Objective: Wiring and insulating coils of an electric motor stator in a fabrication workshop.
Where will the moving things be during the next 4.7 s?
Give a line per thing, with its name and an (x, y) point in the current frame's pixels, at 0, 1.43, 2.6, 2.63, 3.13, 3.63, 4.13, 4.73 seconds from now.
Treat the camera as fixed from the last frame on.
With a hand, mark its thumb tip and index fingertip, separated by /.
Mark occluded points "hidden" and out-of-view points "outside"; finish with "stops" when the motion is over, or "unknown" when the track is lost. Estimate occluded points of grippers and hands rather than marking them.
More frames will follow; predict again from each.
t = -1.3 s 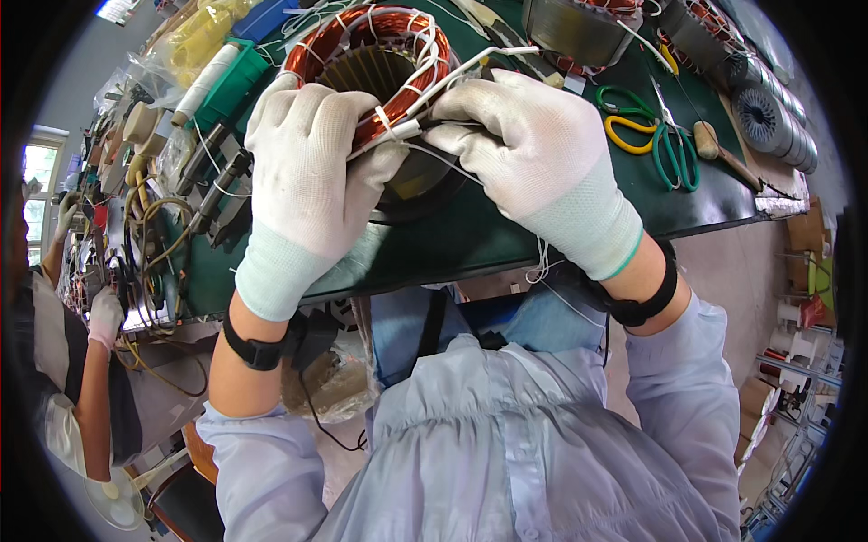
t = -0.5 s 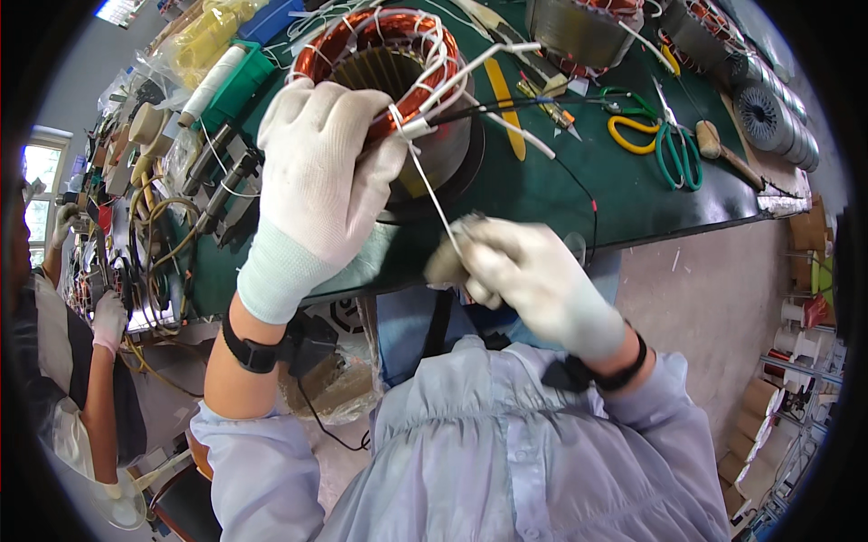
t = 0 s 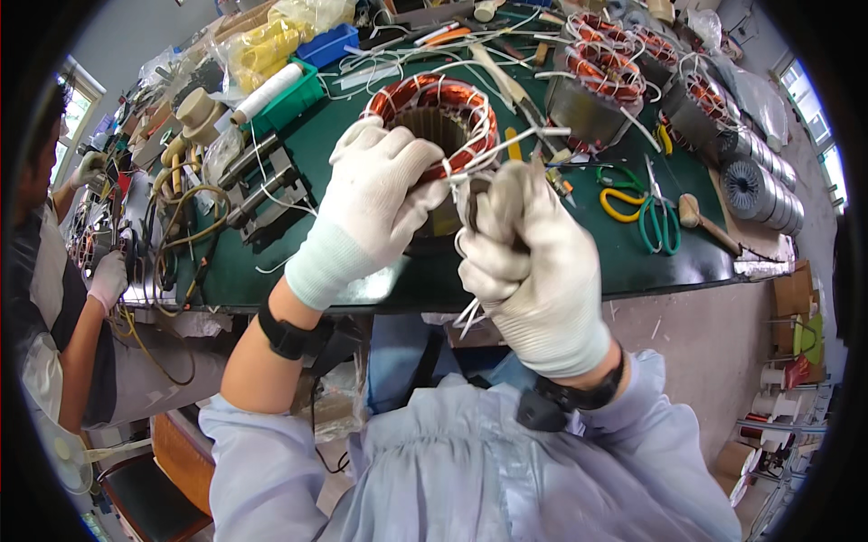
left hand: (441, 183)/(439, 156) (413, 223)/(413, 187) (724, 509)/(717, 516) (719, 519)/(712, 526) unknown
right hand: (545, 193)/(502, 232) (781, 89)/(770, 76) outside outside unknown

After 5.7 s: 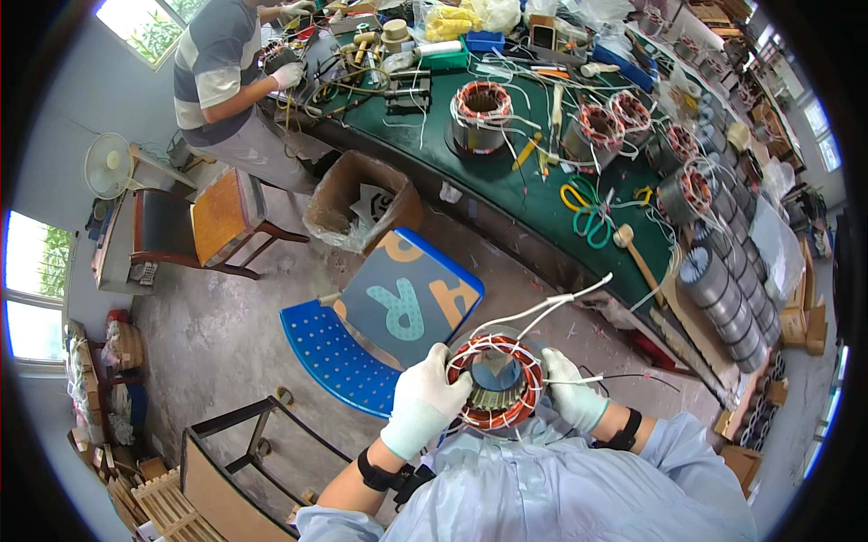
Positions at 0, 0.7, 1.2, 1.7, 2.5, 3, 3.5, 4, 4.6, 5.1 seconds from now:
copper-wound stator with long splayed leads: (495, 381) (394, 206) (337, 122) (379, 98) (386, 60) stops
thin black lead wire: hidden hidden hidden hidden hidden (325, 97) (318, 82) (318, 75) (311, 88) (314, 87)
left hand: (464, 374)/(447, 365) (366, 207)/(356, 211) (318, 119)/(308, 120) (363, 88)/(356, 86) (315, 84)/(314, 82) (316, 98)/(322, 102) (312, 80)/(312, 79) (312, 76)/(311, 74) (300, 102)/(300, 103) (309, 100)/(309, 101)
right hand: (546, 350)/(533, 358) (431, 183)/(426, 194) (366, 124)/(370, 131) (416, 114)/(406, 117) (357, 81)/(349, 88) (329, 90)/(333, 95) (332, 76)/(334, 84) (328, 72)/(328, 78) (331, 68)/(334, 72) (333, 68)/(335, 71)

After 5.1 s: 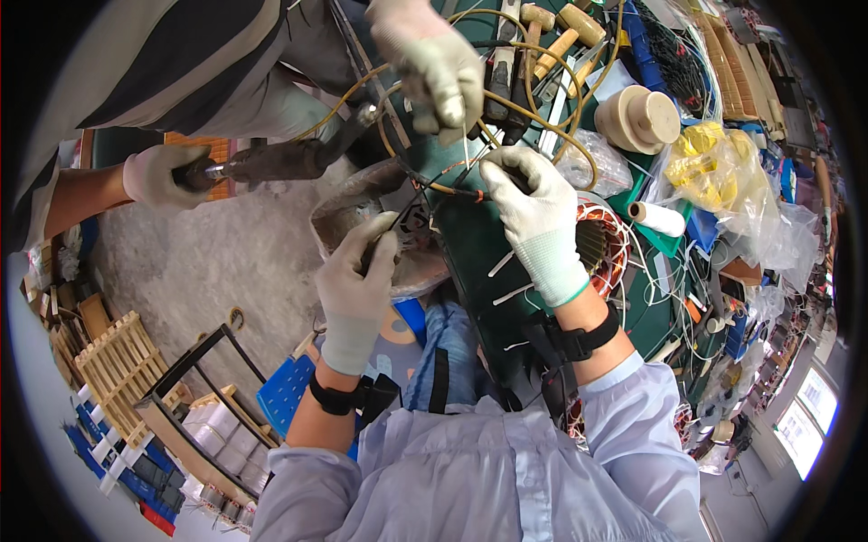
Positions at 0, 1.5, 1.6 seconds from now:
left hand: (391, 240)/(391, 222) (464, 292)/(465, 260) (465, 293)/(466, 261)
right hand: (488, 169)/(488, 166) (526, 167)/(517, 137) (526, 167)/(517, 138)

